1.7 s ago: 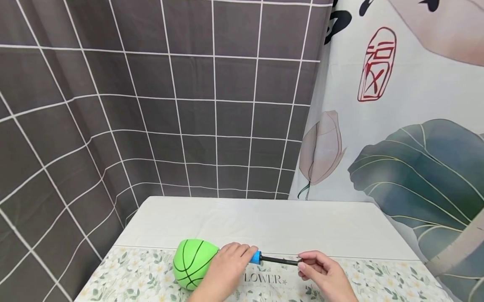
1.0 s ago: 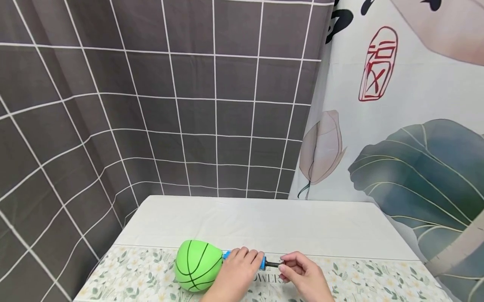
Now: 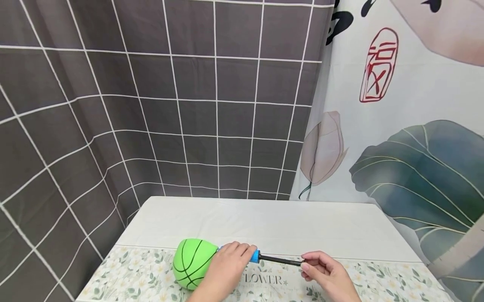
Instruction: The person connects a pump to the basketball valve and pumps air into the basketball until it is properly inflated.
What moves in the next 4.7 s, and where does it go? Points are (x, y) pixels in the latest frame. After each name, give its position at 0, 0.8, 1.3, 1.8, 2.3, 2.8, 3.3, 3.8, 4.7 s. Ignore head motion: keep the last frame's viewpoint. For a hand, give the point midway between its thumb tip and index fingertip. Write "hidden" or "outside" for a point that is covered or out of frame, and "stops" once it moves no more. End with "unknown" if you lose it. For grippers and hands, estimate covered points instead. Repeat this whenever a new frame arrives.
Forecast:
blue hand pump with black plunger: (254, 256) (262, 266) (255, 257) (264, 266) (256, 260) (255, 257) (263, 268) (251, 258) (261, 266)
left hand: (251, 257) (260, 266) (250, 258) (264, 268) (253, 261) (252, 259) (262, 269) (247, 259) (261, 265)
right hand: (304, 261) (282, 269) (305, 262) (280, 269) (294, 266) (298, 262) (275, 269) (298, 263) (276, 267)

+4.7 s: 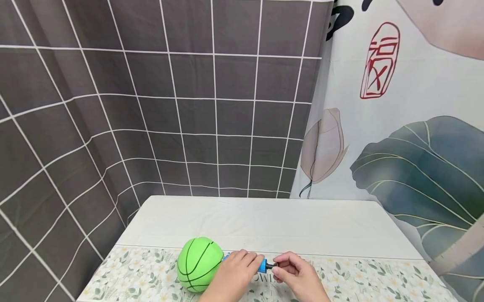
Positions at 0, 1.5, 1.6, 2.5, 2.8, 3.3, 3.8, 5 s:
blue hand pump with black plunger: (262, 265) (257, 262) (253, 260) (262, 265) (255, 262) (250, 258) (259, 265) (261, 266)
left hand: (261, 264) (254, 262) (251, 259) (262, 263) (251, 261) (247, 257) (260, 263) (261, 265)
right hand: (276, 266) (283, 265) (290, 263) (276, 266) (285, 266) (296, 265) (273, 267) (275, 268)

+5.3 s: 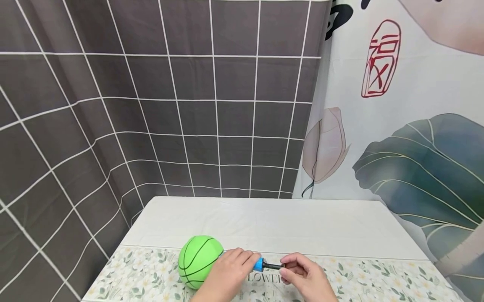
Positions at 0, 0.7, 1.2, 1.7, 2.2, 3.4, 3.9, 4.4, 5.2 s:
blue hand pump with black plunger: (258, 263) (255, 261) (257, 262) (249, 256) (262, 267) (261, 267) (250, 260) (253, 262) (258, 266)
left hand: (255, 263) (255, 259) (255, 260) (247, 256) (263, 264) (261, 265) (248, 258) (252, 261) (258, 265)
right hand: (283, 267) (285, 265) (280, 263) (297, 260) (276, 268) (275, 268) (293, 264) (293, 268) (285, 269)

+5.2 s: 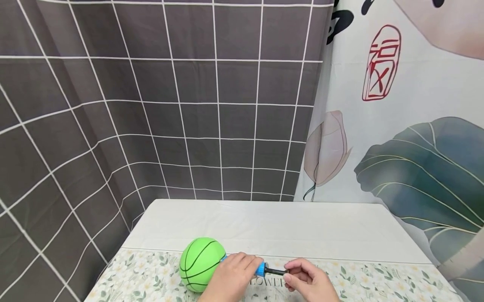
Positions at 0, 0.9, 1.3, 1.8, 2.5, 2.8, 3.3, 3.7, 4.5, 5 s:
left hand: (260, 268) (258, 266) (266, 271) (259, 267) (257, 267) (264, 270) (267, 275) (259, 268) (258, 267) (265, 269)
right hand: (287, 272) (293, 273) (279, 274) (296, 271) (301, 274) (290, 276) (281, 277) (296, 274) (292, 275) (278, 272)

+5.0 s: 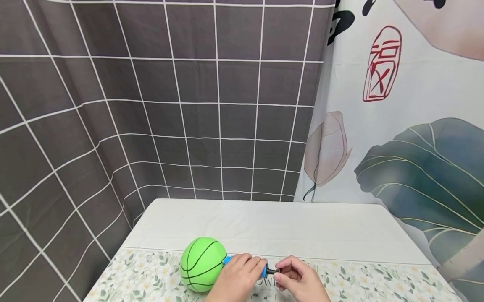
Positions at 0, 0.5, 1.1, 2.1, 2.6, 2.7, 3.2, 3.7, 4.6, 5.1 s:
blue hand pump with black plunger: (263, 270) (256, 262) (256, 265) (262, 272) (251, 263) (251, 263) (257, 267) (264, 273) (251, 264) (256, 268)
left hand: (265, 269) (258, 264) (256, 264) (264, 272) (255, 267) (255, 267) (260, 267) (267, 273) (255, 266) (259, 268)
right hand: (278, 272) (299, 270) (300, 271) (281, 276) (301, 271) (303, 271) (292, 272) (277, 275) (303, 272) (293, 276)

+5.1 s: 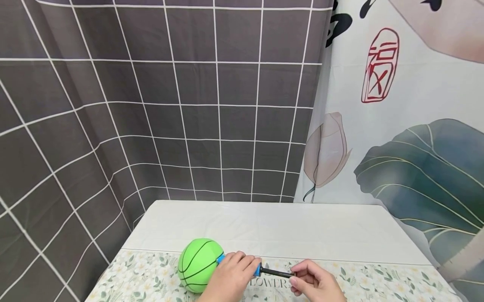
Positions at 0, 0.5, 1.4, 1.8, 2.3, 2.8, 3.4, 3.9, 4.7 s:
blue hand pump with black plunger: (256, 268) (265, 274) (253, 266) (257, 269) (265, 277) (256, 267) (257, 268) (264, 274) (253, 264)
left hand: (259, 268) (271, 277) (257, 267) (259, 267) (273, 280) (253, 266) (257, 265) (268, 272) (255, 264)
right hand: (293, 277) (277, 278) (306, 274) (296, 276) (277, 280) (299, 276) (294, 278) (277, 278) (306, 271)

